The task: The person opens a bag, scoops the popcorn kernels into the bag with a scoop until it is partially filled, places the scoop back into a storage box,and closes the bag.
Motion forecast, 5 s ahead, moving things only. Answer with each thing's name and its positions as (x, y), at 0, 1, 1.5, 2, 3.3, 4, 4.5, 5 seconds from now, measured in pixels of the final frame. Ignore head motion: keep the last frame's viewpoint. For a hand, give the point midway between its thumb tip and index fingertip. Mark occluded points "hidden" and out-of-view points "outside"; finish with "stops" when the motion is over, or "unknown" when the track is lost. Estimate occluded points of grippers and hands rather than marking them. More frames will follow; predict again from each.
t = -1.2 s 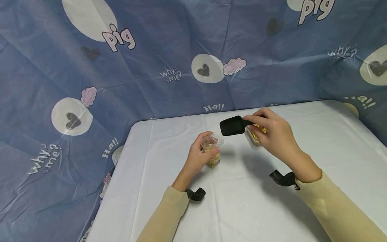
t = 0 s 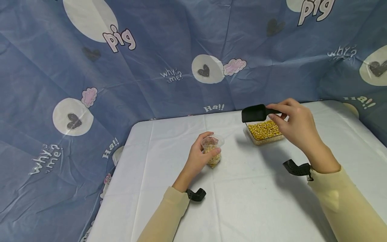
black plastic scoop: (259, 113) (266, 119) (272, 124) (276, 127) (270, 128) (270, 124) (271, 122) (271, 119)
right hand: (264, 112) (269, 117) (273, 121) (276, 124) (269, 126) (271, 123) (272, 121) (275, 118)

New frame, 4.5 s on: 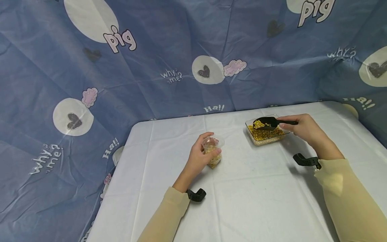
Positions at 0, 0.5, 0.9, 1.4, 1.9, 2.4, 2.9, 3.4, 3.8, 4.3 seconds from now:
black plastic scoop: (271, 123) (272, 120) (270, 117) (267, 116) (260, 118) (252, 122) (244, 127) (236, 133) (232, 136) (229, 138)
right hand: (273, 121) (275, 118) (274, 115) (270, 114) (264, 117) (256, 120) (248, 125) (239, 130) (234, 134) (232, 136)

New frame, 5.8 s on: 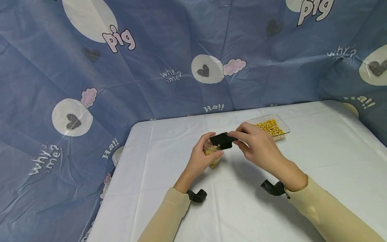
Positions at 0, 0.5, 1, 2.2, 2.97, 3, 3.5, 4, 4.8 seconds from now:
black plastic scoop: (226, 140) (227, 138) (232, 133) (256, 116) (265, 117) (265, 117) (264, 124) (265, 127) (265, 127)
right hand: (228, 139) (231, 138) (235, 132) (260, 115) (269, 116) (269, 117) (266, 123) (267, 126) (268, 127)

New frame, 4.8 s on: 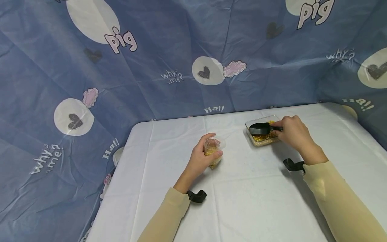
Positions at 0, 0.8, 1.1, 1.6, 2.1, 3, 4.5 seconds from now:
left hand: (214, 142) (214, 142) (214, 142) (214, 142) (214, 142) (214, 142) (203, 136)
right hand: (268, 129) (270, 123) (268, 120) (262, 118) (251, 120) (224, 139) (210, 154)

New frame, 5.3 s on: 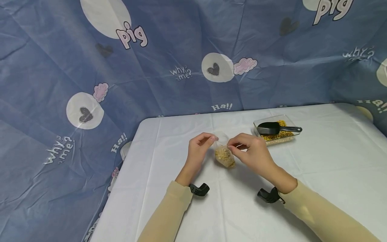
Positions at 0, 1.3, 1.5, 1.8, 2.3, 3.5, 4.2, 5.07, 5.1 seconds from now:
right hand: (224, 147) (231, 130) (231, 131) (231, 134) (231, 133) (216, 142) (215, 142) (224, 142) (224, 142)

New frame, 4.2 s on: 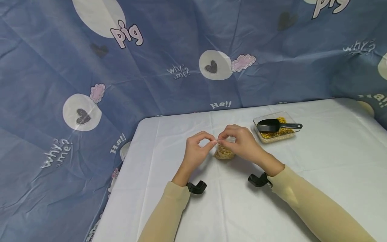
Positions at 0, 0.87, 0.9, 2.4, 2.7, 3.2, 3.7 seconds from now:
left hand: (213, 141) (211, 141) (211, 141) (206, 138) (207, 140) (207, 139) (204, 130)
right hand: (214, 141) (223, 141) (223, 141) (232, 135) (232, 138) (231, 135) (229, 132)

